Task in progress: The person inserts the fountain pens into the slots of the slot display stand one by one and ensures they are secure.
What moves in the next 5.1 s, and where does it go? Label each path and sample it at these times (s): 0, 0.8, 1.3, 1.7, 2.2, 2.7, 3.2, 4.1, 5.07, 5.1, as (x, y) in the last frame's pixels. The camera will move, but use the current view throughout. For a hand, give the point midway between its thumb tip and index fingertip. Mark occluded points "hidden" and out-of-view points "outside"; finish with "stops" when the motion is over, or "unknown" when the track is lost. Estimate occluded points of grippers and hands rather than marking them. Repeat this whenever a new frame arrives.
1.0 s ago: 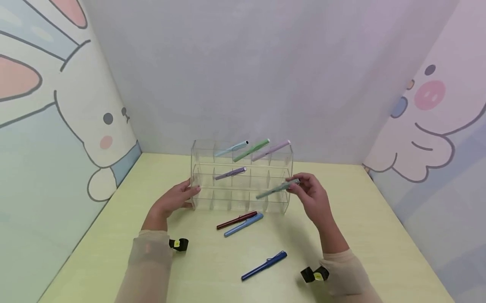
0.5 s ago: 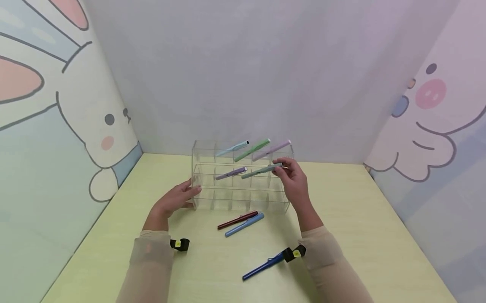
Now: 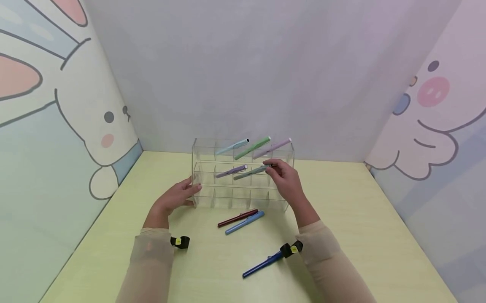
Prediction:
dark blue fountain pen: (264, 263) (264, 263) (264, 263) (264, 263) (264, 263) (264, 263) (264, 264) (267, 238) (287, 214) (287, 214)
right hand: (266, 166) (261, 168) (263, 167) (282, 167) (292, 191) (282, 242) (284, 259) (281, 233) (287, 210) (287, 209)

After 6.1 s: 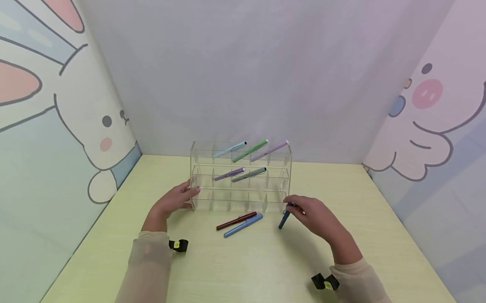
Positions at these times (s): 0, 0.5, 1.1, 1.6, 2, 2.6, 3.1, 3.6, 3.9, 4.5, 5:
dark blue fountain pen: (286, 215) (285, 204) (289, 165) (273, 175) (268, 175) stops
right hand: (287, 209) (294, 195) (301, 162) (284, 172) (278, 174) (278, 171) (307, 163) (299, 178) (278, 194) (253, 219) (255, 227)

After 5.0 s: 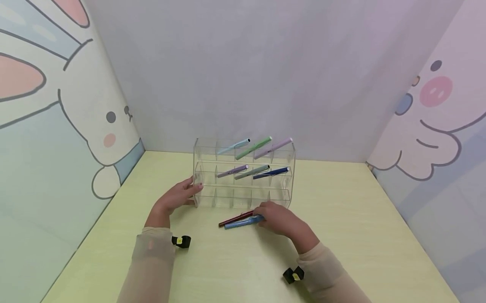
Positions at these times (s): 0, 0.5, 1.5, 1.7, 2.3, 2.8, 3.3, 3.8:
medium sky-blue fountain pen: (245, 222) (246, 223) (265, 212) (265, 212) (264, 212) (268, 210) (249, 186) (234, 195)
right hand: (257, 225) (265, 225) (266, 207) (266, 206) (262, 206) (268, 203) (257, 185) (241, 194)

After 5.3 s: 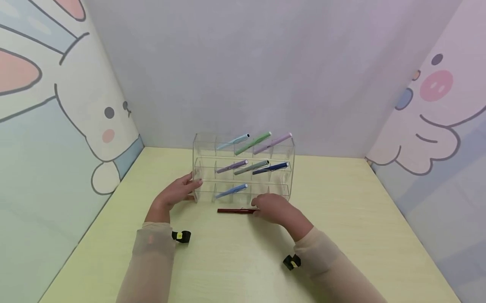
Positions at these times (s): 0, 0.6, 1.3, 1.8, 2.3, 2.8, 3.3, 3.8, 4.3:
dark red fountain pen: (238, 210) (239, 211) (260, 204) (266, 208) (266, 209) (267, 195) (266, 184) (259, 188) (253, 190)
right hand: (255, 216) (255, 216) (261, 204) (265, 203) (266, 202) (272, 191) (275, 179) (267, 185) (261, 189)

